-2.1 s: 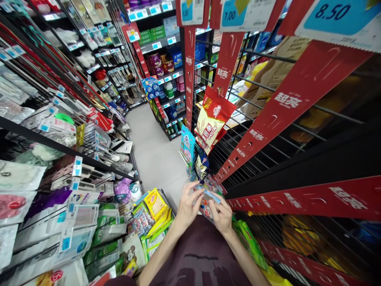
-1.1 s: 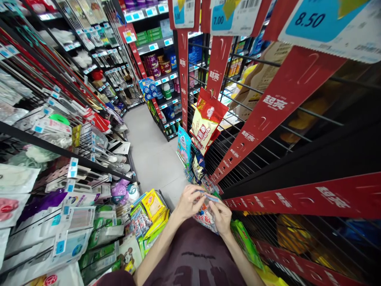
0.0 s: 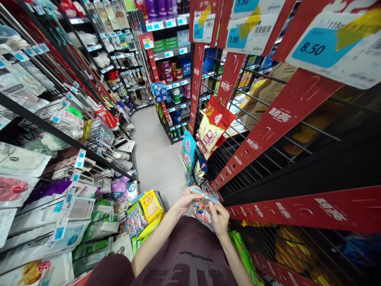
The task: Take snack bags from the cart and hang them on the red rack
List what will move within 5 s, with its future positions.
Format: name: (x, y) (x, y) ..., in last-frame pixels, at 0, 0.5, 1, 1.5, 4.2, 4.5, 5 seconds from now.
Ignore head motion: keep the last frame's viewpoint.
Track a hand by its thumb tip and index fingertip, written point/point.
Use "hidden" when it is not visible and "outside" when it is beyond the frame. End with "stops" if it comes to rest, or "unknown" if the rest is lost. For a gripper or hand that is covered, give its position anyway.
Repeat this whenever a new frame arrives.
clear candy bag with blue top: (203, 208) (202, 200) (207, 197) (207, 197) (211, 194) stops
left hand: (205, 196)/(201, 193) (206, 194)/(200, 187) (213, 190)/(205, 181) (213, 189)/(207, 180) (165, 229)/(167, 226) (153, 246)/(153, 245) (154, 262)/(153, 265)
right hand: (211, 205)/(208, 212) (212, 195)/(218, 187) (221, 191)/(214, 189) (225, 191)/(214, 188) (201, 210)/(200, 212) (193, 214)/(197, 219) (185, 220)/(189, 218)

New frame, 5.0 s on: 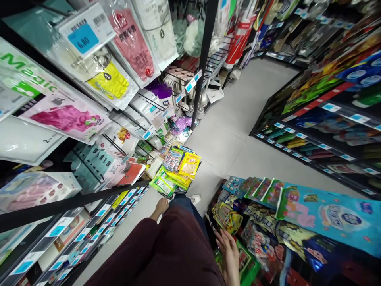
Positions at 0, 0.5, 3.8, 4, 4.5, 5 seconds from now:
green seaweed snack bag: (164, 184) (164, 184) hidden (239, 214) (245, 228) (246, 227)
left hand: (170, 202)/(168, 201) (169, 194)/(167, 195) outside outside/(217, 283) outside outside
right hand: (224, 235)/(224, 231) (214, 237)/(215, 235) unknown

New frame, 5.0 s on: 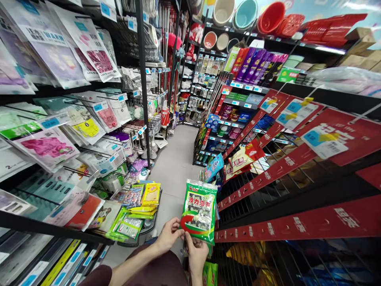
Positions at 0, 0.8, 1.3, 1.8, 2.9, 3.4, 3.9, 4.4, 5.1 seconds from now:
green seaweed snack bag: (199, 209) (198, 213) (194, 211) (190, 207) stops
left hand: (186, 230)/(183, 228) (186, 232)/(184, 231) (184, 232)/(182, 222) (180, 228)/(178, 218) stops
right hand: (186, 233)/(189, 239) (186, 234)/(188, 241) (183, 235)/(188, 240) (193, 232)/(192, 237) (199, 233)/(202, 230) stops

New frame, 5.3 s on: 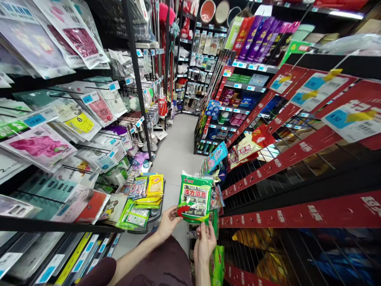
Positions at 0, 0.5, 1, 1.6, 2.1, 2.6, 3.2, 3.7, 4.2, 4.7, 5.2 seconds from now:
green seaweed snack bag: (195, 198) (194, 197) (193, 196) (196, 196) (193, 193) (197, 199) (198, 198) (189, 196) (194, 197) (175, 198) (173, 200)
left hand: (184, 217)/(181, 207) (182, 216)/(180, 207) (179, 215)/(177, 205) (181, 214)/(180, 206) (178, 212)/(177, 204) (181, 215)/(180, 206) (181, 215)/(181, 205) (176, 212)/(174, 198) (184, 217)/(179, 195) (171, 216)/(181, 201) (162, 213)/(179, 205)
right hand: (203, 223)/(208, 220) (202, 223)/(207, 218) (200, 224)/(204, 219) (201, 225)/(206, 219) (198, 221)/(203, 215) (191, 220)/(193, 215) (191, 219)/(190, 217) (185, 218)/(185, 220) (186, 219)/(189, 214) (179, 222)/(180, 210) (176, 229)/(173, 219)

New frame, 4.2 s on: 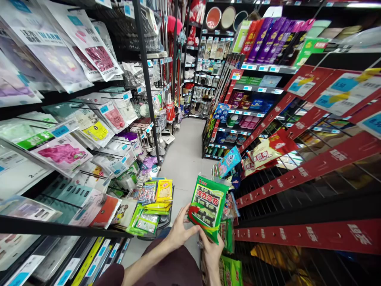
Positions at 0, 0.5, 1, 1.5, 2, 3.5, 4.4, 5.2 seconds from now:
green seaweed snack bag: (208, 205) (188, 206) (186, 208) (190, 209) (192, 207) (206, 196) (216, 178) (212, 194)
left hand: (198, 227)/(192, 203) (186, 226)/(195, 210) (176, 222)/(192, 214) (177, 218)/(193, 213) (176, 218)/(197, 218) (190, 211)/(187, 196) (202, 184)/(204, 173) (194, 197)/(202, 183)
right hand: (200, 230)/(203, 224) (194, 232)/(195, 219) (191, 241)/(188, 229) (191, 245)/(186, 237) (192, 239)/(190, 231) (219, 222)/(206, 218) (224, 199)/(211, 194) (215, 203)/(220, 203)

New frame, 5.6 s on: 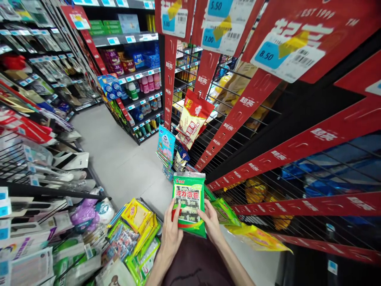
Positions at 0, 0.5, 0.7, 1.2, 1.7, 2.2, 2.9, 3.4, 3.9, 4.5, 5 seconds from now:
green seaweed snack bag: (189, 203) (198, 209) (209, 212) (222, 223) (206, 211) (207, 201) (209, 200) (212, 200) (212, 196) (213, 195) hidden
left hand: (176, 224)/(180, 205) (192, 227)/(190, 214) (204, 232)/(191, 215) (232, 274)/(216, 234) (194, 222)/(192, 216) (192, 198)/(191, 193) (209, 193)/(214, 189) (214, 189)/(216, 190) (216, 188)/(217, 187) (210, 189)/(212, 189) (174, 175)/(175, 173)
right hand: (200, 211)/(199, 200) (215, 214)/(212, 205) (222, 213)/(218, 207) (231, 220)/(227, 215) (222, 211)/(223, 209) (222, 197)/(222, 197) (216, 195)/(217, 194) (218, 193)/(218, 193) (220, 189)/(219, 189) (215, 192)/(216, 195) (177, 172)/(175, 173)

